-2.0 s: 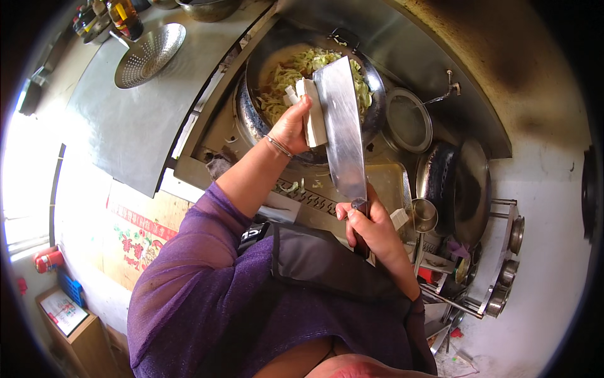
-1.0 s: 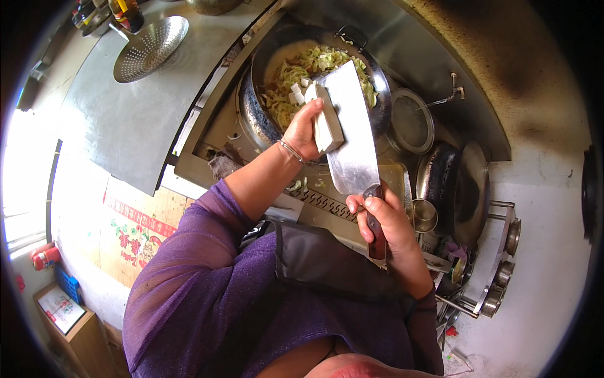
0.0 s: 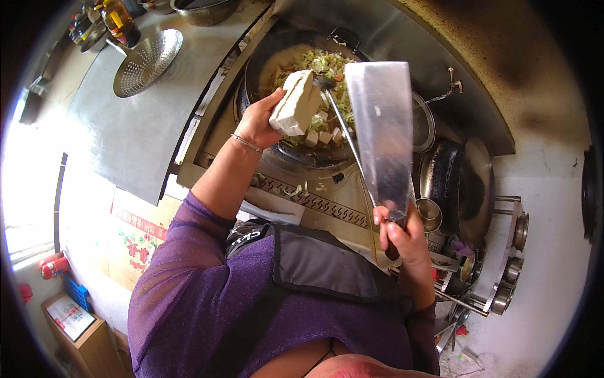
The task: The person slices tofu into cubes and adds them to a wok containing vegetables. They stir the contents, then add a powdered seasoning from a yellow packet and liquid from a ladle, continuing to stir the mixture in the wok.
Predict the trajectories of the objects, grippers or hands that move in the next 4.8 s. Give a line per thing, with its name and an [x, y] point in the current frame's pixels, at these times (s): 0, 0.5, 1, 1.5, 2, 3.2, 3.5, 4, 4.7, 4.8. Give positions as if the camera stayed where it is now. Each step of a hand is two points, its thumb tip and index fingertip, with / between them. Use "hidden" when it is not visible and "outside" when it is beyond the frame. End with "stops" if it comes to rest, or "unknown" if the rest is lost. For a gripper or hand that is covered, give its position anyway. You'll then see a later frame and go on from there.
steel cleaver with dark handle: [384, 142] [347, 139] [337, 138] [347, 116] [348, 111] [331, 113] [323, 115] [335, 101] [319, 96] [324, 92]
white tofu block: [295, 103] [295, 118] [297, 123] [300, 100] [299, 96] [296, 100] [298, 102] [293, 94] [295, 88] [299, 80]
left hand: [280, 89]/[299, 89] [269, 89]/[305, 97] [273, 86]/[316, 102] [278, 75]/[313, 82] [279, 63]/[317, 76] [279, 65]/[316, 77] [279, 66]/[329, 77] [268, 64]/[309, 67] [270, 57]/[320, 62] [271, 52]/[305, 64]
right hand: [389, 227]/[386, 198] [368, 220]/[364, 187] [352, 204]/[347, 183] [357, 179]/[351, 165] [366, 185]/[359, 163] [352, 179]/[347, 156] [343, 176]/[336, 164] [348, 169]/[344, 156] [340, 149]/[333, 146] [343, 142]/[338, 140]

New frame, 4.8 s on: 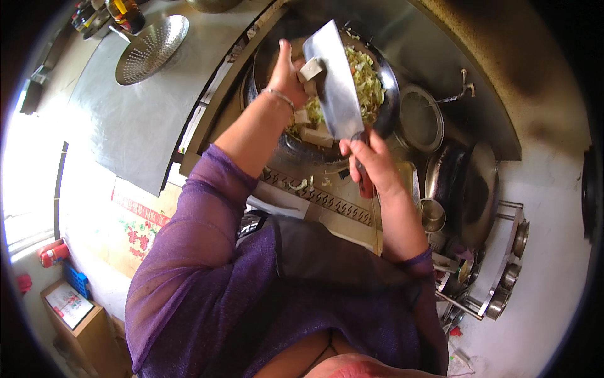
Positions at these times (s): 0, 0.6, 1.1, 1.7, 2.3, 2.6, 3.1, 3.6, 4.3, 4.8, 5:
steel cleaver with dark handle: [337, 87] [391, 113] [402, 130] [357, 123] [343, 109] [338, 104] [339, 100] [325, 97] [340, 114] [379, 164] [432, 221]
white tofu strip: [316, 137] [330, 141] [332, 142] [330, 97] [311, 89] [308, 84] [307, 82] [302, 76] hidden hidden hidden
left hand: [283, 42]/[317, 56] [311, 138]/[307, 131] [311, 140]/[305, 132] [312, 82]/[331, 82] [299, 69]/[321, 77] [294, 55]/[320, 68] [289, 56]/[314, 67] [278, 41]/[323, 58] [326, 70]/[333, 59] [319, 51]/[326, 50] [388, 86]/[387, 82]
right hand: [355, 141]/[349, 138] [386, 168]/[383, 154] [393, 192]/[390, 175] [366, 195]/[366, 173] [353, 176]/[352, 155] [351, 174]/[349, 153] [347, 164]/[344, 150] [336, 159]/[334, 147] [362, 158]/[365, 132] [395, 219]/[403, 198] [416, 262]/[431, 247]

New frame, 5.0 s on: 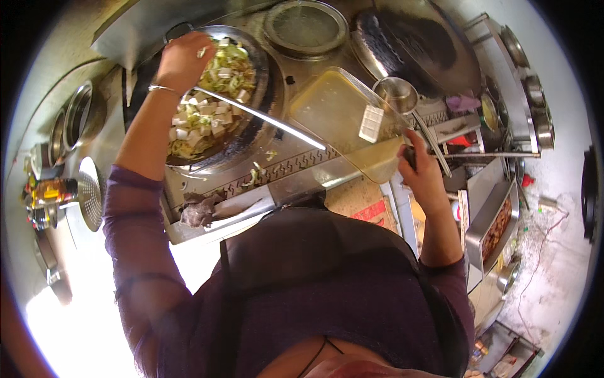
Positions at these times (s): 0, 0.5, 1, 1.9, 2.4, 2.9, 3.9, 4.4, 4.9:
steel cleaver with dark handle: [379, 106] [429, 156] [430, 111] [265, 86] [274, 92] [219, 123] [210, 131] [219, 130] [213, 101]
white tofu block: [371, 124] [369, 121] [361, 68] [171, 99] [148, 131] [153, 131] [167, 141] [183, 138] [170, 128]
left hand: [212, 51]/[210, 48] [376, 128]/[354, 103] [328, 49]/[354, 43] [148, 94]/[170, 65] [137, 115]/[148, 97] [132, 125]/[155, 93] [138, 122]/[178, 86] [176, 115]/[197, 97] [156, 110]/[179, 97]
right hand: [401, 161]/[405, 133] [421, 205]/[428, 186] [429, 186]/[424, 162] [327, 180]/[309, 144] [327, 184]/[311, 150] [295, 205]/[273, 167] [271, 197]/[258, 167] [267, 179]/[260, 165] [281, 173]/[267, 144]

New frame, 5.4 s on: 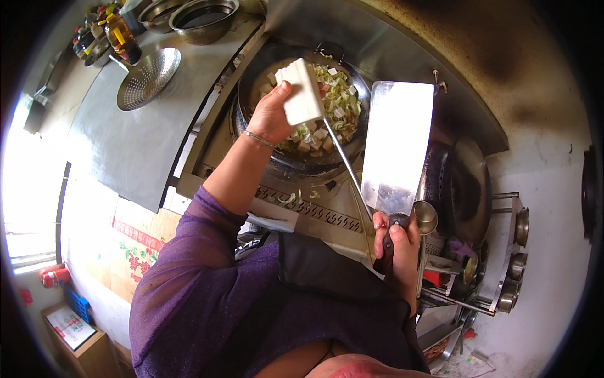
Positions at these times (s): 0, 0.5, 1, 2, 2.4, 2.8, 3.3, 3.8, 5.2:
steel cleaver with dark handle: [396, 153] [377, 158] [339, 142] [329, 146] [330, 151] [338, 150] [400, 141] [354, 140] [321, 137]
white tofu block: [300, 92] [302, 100] [302, 116] [309, 126] [310, 134] [317, 133] [309, 128] [293, 114] [282, 122]
left hand: [283, 80]/[306, 73] [276, 83]/[303, 80] [276, 90]/[314, 92] [301, 108]/[326, 108] [308, 117]/[322, 118] [319, 118]/[329, 120] [300, 103]/[320, 109] [268, 92]/[300, 97] [258, 89]/[296, 104]
right hand: [395, 226]/[391, 199] [376, 230]/[374, 202] [355, 224]/[352, 193] [335, 212]/[332, 191] [340, 210]/[333, 191] [350, 208]/[342, 192] [403, 223]/[399, 194] [374, 217]/[369, 190] [342, 194]/[335, 175]

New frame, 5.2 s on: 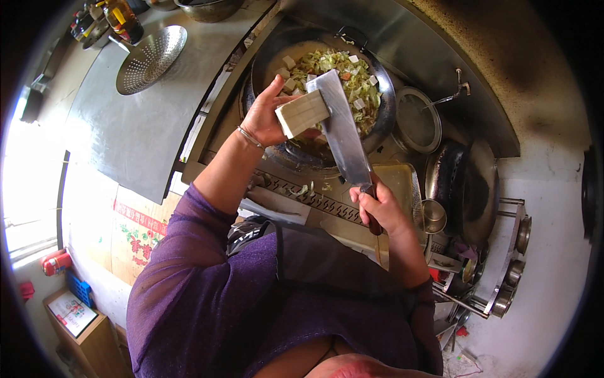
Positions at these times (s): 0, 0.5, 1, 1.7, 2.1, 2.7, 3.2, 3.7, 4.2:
steel cleaver with dark handle: [343, 132] [343, 124] [337, 122] [344, 107] [337, 108] [331, 112] [346, 113] [361, 141] [452, 253]
white tofu block: [302, 113] [297, 104] [299, 107] [302, 97] [301, 95] [308, 94] hidden hidden hidden
left hand: [277, 76]/[318, 94] [280, 70]/[315, 82] [285, 67]/[322, 86] [279, 61]/[318, 74] [283, 55]/[319, 72] [280, 55]/[329, 67] [303, 56]/[296, 43] [316, 75]/[317, 71] [301, 51]/[306, 43]
right hand: [361, 195]/[355, 174] [369, 197]/[361, 176] [357, 193]/[351, 174] [364, 178]/[358, 155] [360, 179]/[355, 155] [346, 170]/[340, 153] [369, 155]/[372, 138] [391, 200]/[394, 171] [428, 296]/[421, 280]

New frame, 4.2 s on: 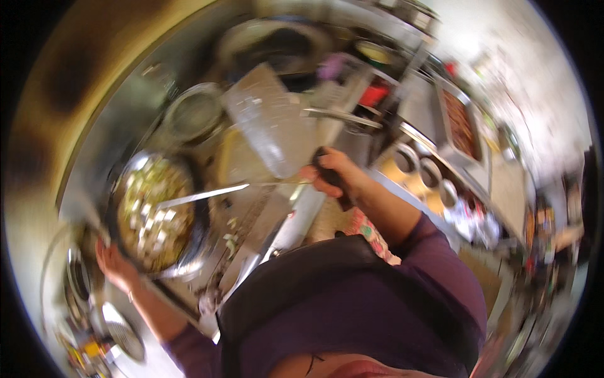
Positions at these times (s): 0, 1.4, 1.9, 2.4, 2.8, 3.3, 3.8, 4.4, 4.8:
steel cleaver with dark handle: [274, 125] [460, 216] [449, 214] [446, 214] [447, 217] [459, 237] [473, 302] [472, 360] [479, 365]
clear plastic container: [255, 161] [267, 152] [263, 154] [251, 132] [261, 107] [233, 129] [420, 146] [475, 254] [507, 264]
left hand: [112, 248]/[108, 241] [258, 181]/[257, 183] [252, 180]/[253, 178] [246, 162]/[245, 158] [264, 133]/[266, 129] [264, 124]/[276, 115] [387, 163]/[388, 163] [454, 233]/[453, 238] [488, 246]/[488, 243]
right hand: [325, 160]/[307, 162] [444, 242]/[457, 229] [435, 252]/[445, 237] [436, 251]/[434, 250] [433, 259]/[443, 247] [439, 274]/[452, 259] [449, 320]/[460, 313] [459, 356]/[463, 361] [471, 361]/[471, 367]

